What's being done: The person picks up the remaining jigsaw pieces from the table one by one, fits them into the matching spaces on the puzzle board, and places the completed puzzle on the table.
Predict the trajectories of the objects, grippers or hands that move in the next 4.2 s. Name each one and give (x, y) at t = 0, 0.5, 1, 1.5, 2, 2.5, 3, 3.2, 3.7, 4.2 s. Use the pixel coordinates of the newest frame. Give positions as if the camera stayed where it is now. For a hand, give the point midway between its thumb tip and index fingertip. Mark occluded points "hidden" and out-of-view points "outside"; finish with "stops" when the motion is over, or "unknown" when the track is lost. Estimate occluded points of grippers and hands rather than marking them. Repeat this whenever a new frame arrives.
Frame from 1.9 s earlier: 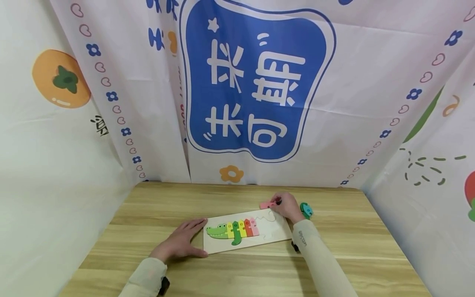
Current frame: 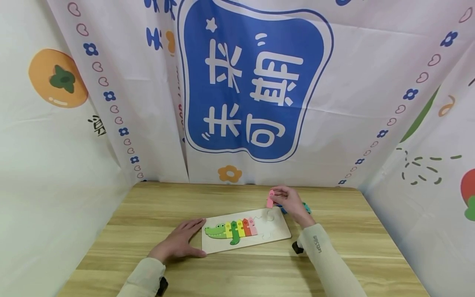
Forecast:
pink puzzle piece: (270, 199) (269, 201) (267, 203) (265, 209) (262, 215) (259, 219) (258, 223) stops
right hand: (264, 193) (262, 193) (259, 195) (256, 202) (253, 208) (250, 211) (249, 214) (248, 216) (248, 218) (249, 222)

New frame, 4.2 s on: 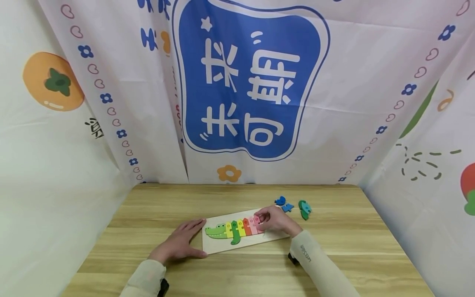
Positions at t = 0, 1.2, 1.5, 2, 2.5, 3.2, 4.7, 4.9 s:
right hand: (249, 221) (249, 223) (250, 222) (254, 217) (267, 210) (295, 196) (283, 206) (281, 208)

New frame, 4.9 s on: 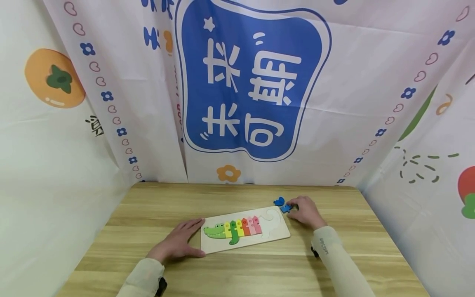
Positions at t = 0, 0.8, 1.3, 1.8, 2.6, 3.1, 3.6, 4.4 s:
light blue puzzle piece: (286, 209) (284, 203) (282, 200) (280, 198) (280, 198) (281, 200) (283, 199) (277, 203)
right hand: (280, 209) (280, 202) (278, 199) (277, 197) (276, 198) (275, 196) (276, 194) (269, 201)

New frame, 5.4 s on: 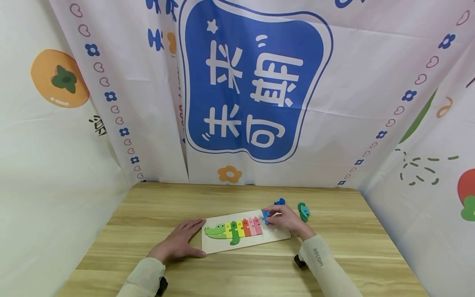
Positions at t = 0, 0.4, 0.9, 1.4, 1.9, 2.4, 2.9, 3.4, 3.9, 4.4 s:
light blue puzzle piece: (266, 217) (264, 217) (265, 217) (288, 206) (288, 210) stops
dark green leg puzzle piece: (302, 212) (302, 212) (302, 212) (302, 211) (302, 211) (302, 210) (302, 212) (299, 205) (302, 204) (299, 199)
right hand: (257, 214) (256, 214) (257, 214) (281, 205) (280, 208) (291, 202) (292, 206) (290, 197) (292, 194) (289, 189)

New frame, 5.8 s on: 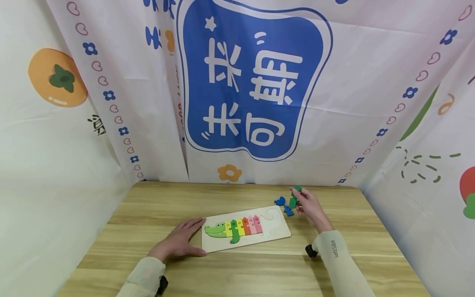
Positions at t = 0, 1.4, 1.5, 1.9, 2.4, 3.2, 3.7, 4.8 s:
dark green leg puzzle piece: (295, 197) (286, 199) (286, 199) (283, 201) (271, 219) (264, 225) stops
right hand: (286, 189) (280, 196) (280, 196) (277, 195) (261, 211) (254, 219) (255, 220) (260, 212)

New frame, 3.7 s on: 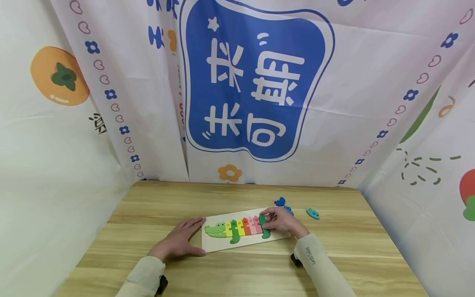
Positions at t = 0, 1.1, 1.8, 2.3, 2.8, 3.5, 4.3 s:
light blue puzzle piece: (288, 210) hidden (288, 210) (289, 211) (285, 205) (274, 218) (270, 222)
right hand: (255, 220) (260, 213) (280, 207) (280, 211) (276, 206) (265, 219) (262, 225)

